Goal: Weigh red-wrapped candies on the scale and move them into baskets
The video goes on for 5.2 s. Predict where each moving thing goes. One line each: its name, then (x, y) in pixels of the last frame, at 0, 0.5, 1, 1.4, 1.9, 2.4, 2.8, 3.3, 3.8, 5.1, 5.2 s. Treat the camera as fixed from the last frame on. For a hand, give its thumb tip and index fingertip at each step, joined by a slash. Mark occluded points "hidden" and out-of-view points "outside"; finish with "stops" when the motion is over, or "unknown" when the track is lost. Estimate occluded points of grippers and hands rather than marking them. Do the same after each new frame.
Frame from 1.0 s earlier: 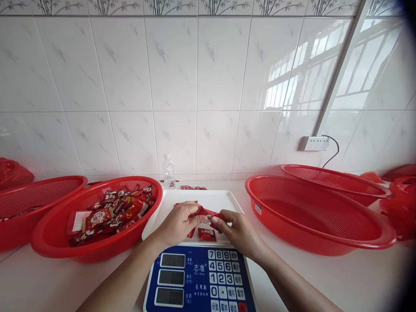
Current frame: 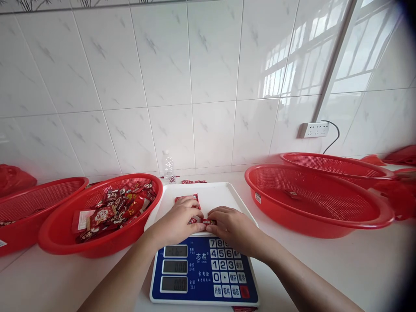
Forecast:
small dark red candy packet: (207, 223) (208, 212) (257, 174) (329, 204) stops
small red candy packet: hidden hidden (188, 219) (191, 215) (205, 211) (214, 218) (215, 205) (245, 201) (278, 198) stops
large puffy red snack packet: (187, 200) (187, 200) (187, 200) (187, 200) hidden hidden hidden (189, 202) (202, 206) (214, 208) (215, 209)
left hand: (208, 226)/(208, 224) (210, 214)/(207, 215) (191, 224)/(195, 214) (195, 221)/(195, 216) (212, 219)/(210, 208) (213, 217)/(209, 215) (204, 200)/(204, 201) (189, 209)/(190, 197) (198, 198)/(200, 209) (219, 216)/(219, 212) (220, 216)/(217, 215)
right hand: (205, 224)/(206, 228) (209, 214)/(217, 224) (262, 169)/(255, 172) (239, 179)/(235, 183) (211, 215)/(216, 232) (211, 222)/(214, 230) (218, 205)/(212, 219) (286, 166)/(274, 169) (213, 210)/(207, 200) (220, 210)/(220, 220) (221, 214)/(218, 224)

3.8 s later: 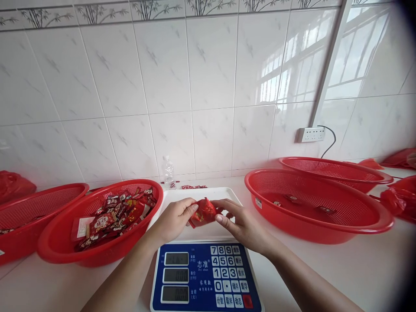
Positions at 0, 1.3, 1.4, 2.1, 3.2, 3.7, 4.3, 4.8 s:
large puffy red snack packet: (203, 212) (215, 214) (216, 215) (220, 218) (222, 224) (222, 225) (222, 224) (223, 215)
left hand: (199, 204)/(201, 215) (220, 222)/(220, 218) (221, 222)/(218, 221) (221, 223)/(230, 225) (225, 229)/(230, 236) (224, 232)/(230, 235) (224, 231)/(230, 231) (220, 220)/(216, 224)
right hand: (214, 216)/(207, 206) (221, 216)/(221, 226) (222, 220)/(220, 230) (220, 224)/(219, 240) (223, 228)/(222, 246) (228, 224)/(232, 241) (223, 219)/(227, 237) (215, 231)/(221, 240)

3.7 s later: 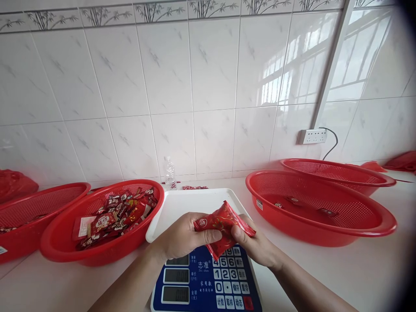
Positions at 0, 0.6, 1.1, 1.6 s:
large puffy red snack packet: (224, 226) (223, 225) (224, 216) (226, 220)
left hand: (225, 233)/(231, 236) (225, 232)/(231, 232) (221, 222)/(217, 225) (221, 220)/(217, 228)
right hand: (229, 226)/(233, 243) (224, 220)/(228, 238) (216, 232)/(222, 241) (219, 228)/(214, 231)

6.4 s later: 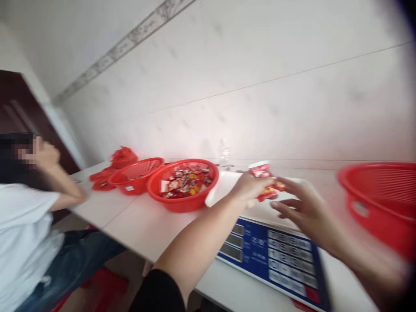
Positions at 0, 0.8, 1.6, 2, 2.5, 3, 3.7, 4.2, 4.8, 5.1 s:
red and white snack packet: (260, 170) (244, 165) (266, 192) (274, 188) (280, 189) stops
small red candy with yellow lettering: (266, 196) (260, 205) (260, 205) (260, 205) (257, 204) (263, 199) stops
small red candy with yellow lettering: (278, 185) (271, 177) (281, 207) (281, 207) (277, 212) (278, 210) stops
left hand: (282, 182)/(280, 180) (254, 168)/(254, 166) (266, 191)/(266, 180) (250, 175)/(249, 173) (201, 184)/(201, 184) (190, 200)/(195, 199) (194, 201)/(191, 201) (188, 204)/(191, 206) (187, 199)/(186, 200) (206, 166)/(203, 170)
right hand: (274, 199)/(273, 180) (277, 177)/(268, 177) (276, 186)/(267, 182) (288, 182)/(281, 168) (269, 217)/(258, 220) (273, 212)/(260, 207) (274, 212)/(261, 203) stops

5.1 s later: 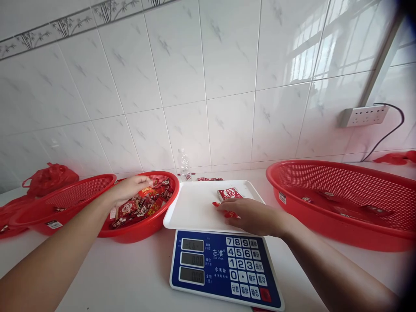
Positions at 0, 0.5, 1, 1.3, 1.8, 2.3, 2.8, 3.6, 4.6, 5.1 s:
red and white snack packet: (229, 194) (229, 194) (229, 194) (229, 194) (229, 194) (229, 194) (229, 194) (224, 201) stops
small red candy with yellow lettering: (231, 215) (233, 214) (234, 213) (232, 211) (233, 211) (232, 211) (233, 212) (243, 215) stops
small red candy with yellow lettering: (147, 190) (207, 194) (207, 206) (209, 205) (207, 206) (205, 207) (204, 204) (206, 201) stops
dark red snack packet with white characters: (140, 196) (208, 209) (208, 209) (208, 209) (208, 209) (213, 219) (217, 219) (225, 221) stops
left hand: (160, 181)/(157, 186) (213, 180)/(211, 187) (216, 215)/(216, 205) (211, 204)/(214, 206) (201, 202)/(207, 199) (214, 213)/(217, 207) (214, 217)/(212, 202) (201, 198)/(202, 194) (168, 206)/(166, 209) unknown
right hand: (227, 218)/(216, 210) (235, 203)/(226, 195) (232, 213)/(221, 205) (232, 214)/(222, 216) (232, 212)/(221, 204) (235, 211)/(226, 203) (237, 207)/(227, 198) (235, 205)/(226, 196) (231, 209)/(223, 199) (231, 209)/(223, 198)

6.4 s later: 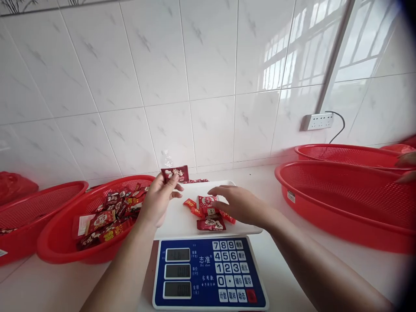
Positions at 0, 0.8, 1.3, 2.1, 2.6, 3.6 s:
small red candy with yellow lettering: (190, 204) hidden hidden (194, 207) (196, 212) (192, 213)
narrow maroon candy packet: (175, 174) (205, 190) (206, 189) (221, 196) (225, 201) (224, 207)
left hand: (180, 175)/(177, 179) (208, 192)/(211, 192) (206, 191)/(196, 206) (205, 204)/(203, 198) (206, 215)/(208, 200) (195, 218)/(194, 215)
right hand: (215, 200)/(209, 195) (214, 193)/(216, 200) (214, 191)/(216, 198) (225, 190)/(230, 201) (225, 205)/(219, 203) (230, 215)/(224, 213)

